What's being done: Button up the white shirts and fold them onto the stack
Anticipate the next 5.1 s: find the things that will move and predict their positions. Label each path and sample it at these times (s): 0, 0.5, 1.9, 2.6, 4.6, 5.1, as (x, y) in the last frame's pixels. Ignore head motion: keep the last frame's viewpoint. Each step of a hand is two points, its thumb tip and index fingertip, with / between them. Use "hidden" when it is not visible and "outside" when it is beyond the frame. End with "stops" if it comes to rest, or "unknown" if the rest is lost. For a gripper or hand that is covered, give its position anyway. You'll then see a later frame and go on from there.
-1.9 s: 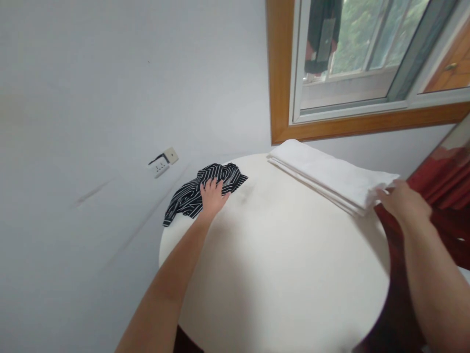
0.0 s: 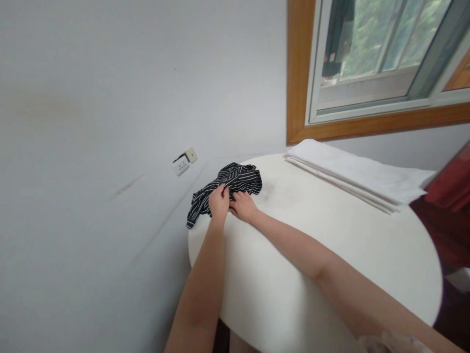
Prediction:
black shirt with white stripes: (226, 185) (231, 192) (269, 200) (271, 199) (279, 200) (291, 207)
left hand: (226, 188)/(225, 184) (231, 188)/(230, 187) (260, 201)/(261, 202) (252, 193)/(249, 187) (242, 193)/(229, 179) (280, 227)/(266, 224)
right hand: (229, 209)/(231, 206) (255, 215)/(249, 216) (289, 222)/(283, 208) (322, 199)/(313, 197) unknown

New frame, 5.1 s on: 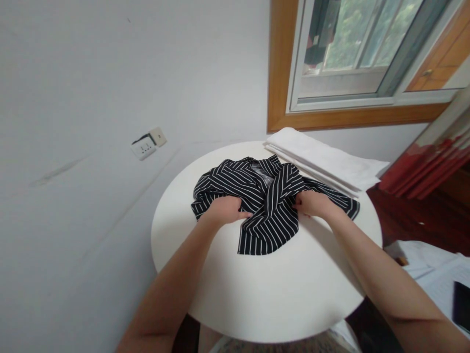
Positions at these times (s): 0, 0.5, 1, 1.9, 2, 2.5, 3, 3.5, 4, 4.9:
black shirt with white stripes: (264, 196) (262, 193) (257, 202) (258, 221) (258, 222) (264, 247) (266, 244) (265, 241) (263, 249) (263, 252)
left hand: (252, 216)/(239, 214) (243, 178)/(246, 181) (234, 177)/(231, 179) (228, 214)/(212, 222) (221, 213)/(216, 222) (236, 188)/(237, 201) (245, 194)/(242, 183) (235, 183)/(239, 186) (240, 205)/(225, 216) (244, 194)/(243, 181)
right hand: (291, 207)/(299, 209) (282, 183)/(271, 184) (278, 197)/(276, 190) (306, 183)/(301, 184) (309, 183)/(305, 184) (288, 194)/(286, 196) (283, 184)/(282, 187) (278, 187)/(282, 195) (266, 211)/(261, 214) (280, 195)/(279, 189)

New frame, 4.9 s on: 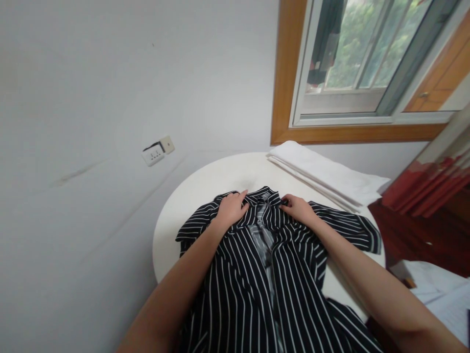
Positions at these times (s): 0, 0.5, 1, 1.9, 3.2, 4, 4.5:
black shirt with white stripes: (264, 265) (266, 266) (265, 263) (265, 259) (266, 253) (267, 258) (265, 259)
left hand: (248, 203)/(247, 191) (235, 202)/(242, 204) (245, 202)/(244, 197) (245, 203)/(247, 201) (239, 176)/(239, 171) (245, 198)/(247, 192) (251, 194)/(249, 195)
right hand: (282, 206)/(282, 201) (295, 199)/(289, 201) (272, 190)/(273, 186) (300, 178)/(298, 171) (295, 175)/(297, 177) (279, 178)/(275, 175) (269, 191)/(267, 180)

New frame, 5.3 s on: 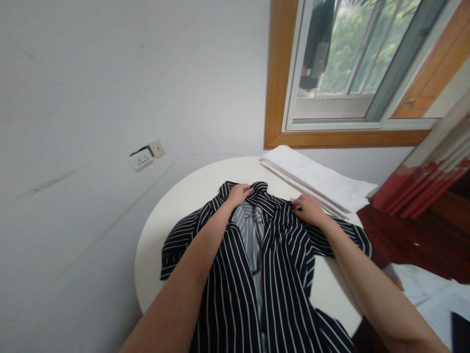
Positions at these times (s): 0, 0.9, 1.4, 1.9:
left hand: (253, 189)/(249, 195) (242, 181)/(241, 186) stops
right hand: (293, 210)/(293, 208) (263, 223)/(270, 222) (259, 233)/(263, 237) (260, 229)/(252, 232)

